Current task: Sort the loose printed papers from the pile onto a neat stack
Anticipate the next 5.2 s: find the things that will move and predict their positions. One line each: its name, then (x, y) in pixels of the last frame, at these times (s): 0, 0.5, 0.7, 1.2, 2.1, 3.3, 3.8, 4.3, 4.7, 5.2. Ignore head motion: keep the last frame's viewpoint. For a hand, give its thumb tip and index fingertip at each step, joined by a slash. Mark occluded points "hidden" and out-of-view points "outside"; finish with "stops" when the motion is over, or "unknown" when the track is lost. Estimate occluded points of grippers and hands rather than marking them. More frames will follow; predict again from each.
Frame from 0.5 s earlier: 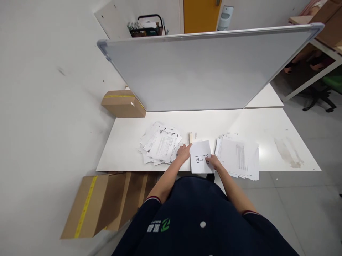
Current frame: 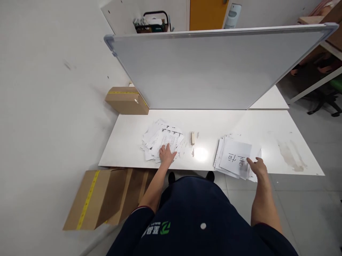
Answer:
printed sheets with black streaked edges: (168, 143) (172, 143) (172, 142) (176, 146) (194, 152) (194, 148) (197, 150) (196, 151) (196, 152) (193, 155)
left hand: (175, 152)/(168, 144) (170, 150)/(172, 153) (170, 150)/(172, 153) (173, 150)/(174, 152) (180, 153)/(174, 147) (185, 149)/(183, 144) (187, 148)/(188, 147) (187, 148)/(188, 147) (186, 150)/(187, 149) (184, 157)/(187, 151)
right hand: (247, 157)/(253, 157) (196, 155)/(195, 153) (187, 156)/(186, 156) (183, 149)/(182, 152) (199, 153)/(196, 153) (198, 156)/(194, 155) (202, 151)/(201, 149) (201, 152)/(199, 150) (204, 153)/(200, 151) (205, 155)/(202, 155)

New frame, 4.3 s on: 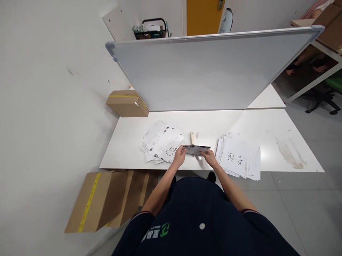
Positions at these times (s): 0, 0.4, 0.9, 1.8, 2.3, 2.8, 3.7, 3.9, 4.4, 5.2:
printed sheets with black streaked edges: (196, 150) (195, 151) (193, 155) (204, 162) (202, 157) (206, 155) (232, 155) stops
white sheets with a black outline drawing: (170, 144) (170, 144) (170, 144) (170, 144) (170, 144) (170, 144) (173, 142) (185, 150) (199, 155) (191, 147)
left hand: (186, 148)/(188, 147) (185, 150)/(187, 149) (184, 157)/(187, 152) (185, 151)/(187, 148) (188, 149)/(192, 143) (189, 150)/(192, 142) (174, 152)/(176, 154) (190, 161)/(192, 161) (172, 155)/(170, 150) (196, 163)/(197, 159)
right hand: (201, 152)/(199, 150) (203, 152)/(200, 151) (205, 154)/(202, 155) (209, 162)/(208, 162) (206, 157)/(207, 157) (211, 156)/(211, 155) (189, 153)/(188, 151) (188, 152)/(187, 154) (202, 154)/(200, 154) (194, 150)/(192, 151)

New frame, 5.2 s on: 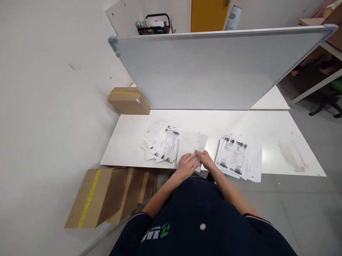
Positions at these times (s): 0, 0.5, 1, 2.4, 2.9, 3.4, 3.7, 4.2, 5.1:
white sheets with a black outline drawing: (193, 147) (197, 149) (196, 150) (192, 158) (201, 156) (203, 160) (203, 157) (205, 156) (234, 156)
left hand: (197, 163)/(198, 159) (183, 149)/(186, 148) (186, 150)/(187, 149) (185, 160)/(190, 154) (186, 152)/(187, 150) (187, 152)/(188, 149) (190, 150)/(192, 143) (190, 150)/(193, 142) (173, 151)/(174, 152)
right hand: (195, 150)/(193, 150) (200, 151)/(198, 150) (201, 153)/(200, 152) (204, 158)/(202, 159) (207, 155)/(206, 154) (207, 160)/(207, 161) (206, 158)/(206, 159) (209, 158)/(209, 157) (198, 153)/(198, 151)

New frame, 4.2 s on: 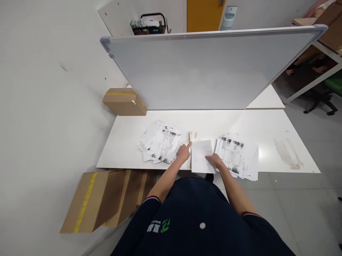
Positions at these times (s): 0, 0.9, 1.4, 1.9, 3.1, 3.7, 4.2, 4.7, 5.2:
white sheets with a black outline drawing: (203, 156) (231, 155) stops
printed sheets with dark smudged edges: (166, 144) (169, 143) (181, 152) (185, 154) (192, 151) (189, 150) (191, 148) (193, 150) (194, 149)
left hand: (187, 150)/(190, 142) (171, 152)/(171, 153) (169, 148)/(166, 147) (164, 146)/(161, 146) (182, 150)/(182, 147) (183, 151)/(183, 145) (181, 148)/(177, 141) (184, 149)/(185, 149) (185, 149)/(185, 152)
right hand: (207, 158)/(207, 157) (195, 153)/(195, 152) (189, 154)/(188, 154) (193, 154)/(192, 153) (200, 148)/(200, 149) (201, 153)/(198, 152) (201, 147)/(200, 147) (200, 150)/(199, 149) (201, 150)/(200, 150)

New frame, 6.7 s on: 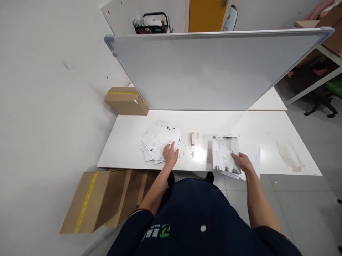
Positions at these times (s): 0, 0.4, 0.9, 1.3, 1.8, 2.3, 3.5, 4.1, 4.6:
printed sheets with dark smudged edges: (226, 154) (222, 150) (205, 144) (206, 143) (214, 142) (236, 152) stops
white sheets with faint printed text: (168, 142) (168, 142) (169, 142) (169, 142) (169, 142) (171, 143) (189, 154) stops
left hand: (178, 149)/(174, 142) (174, 153)/(169, 147) (173, 152)/(171, 150) (173, 153)/(171, 150) (172, 152)/(172, 152) (174, 152)/(175, 154) (173, 156)/(169, 150) (172, 153)/(172, 156) (194, 164)/(194, 162)
right hand: (232, 154)/(232, 155) (232, 151)/(237, 148) (211, 149)/(215, 147) (204, 148)/(217, 143) (217, 147)/(217, 147) (230, 150)/(236, 149) (195, 156)/(194, 157) (195, 155)/(194, 155) (193, 155)/(192, 154)

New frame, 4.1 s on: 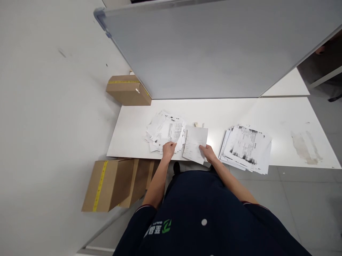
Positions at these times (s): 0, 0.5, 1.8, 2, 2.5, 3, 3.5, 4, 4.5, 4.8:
white sheets with faint printed text: (195, 144) (194, 143) (199, 139) (198, 142) (201, 143) (201, 143) (203, 146) (208, 151) (209, 150) (212, 149)
left hand: (176, 143)/(176, 147) (199, 155)/(199, 153) (189, 140)/(190, 140) (188, 139)/(189, 136) (190, 144)/(194, 142) (191, 145)/(193, 144) (192, 142)/(191, 143) (196, 143)/(195, 145) (199, 144)/(199, 146) (202, 147)/(203, 148)
right hand: (200, 146)/(198, 146) (198, 146)/(196, 145) (205, 142)/(203, 141) (207, 141)/(205, 141) (215, 143)/(211, 142) (218, 145)/(213, 144) (209, 141)/(210, 143) (215, 149)/(216, 151) (217, 150)/(218, 152) (218, 148)/(219, 149)

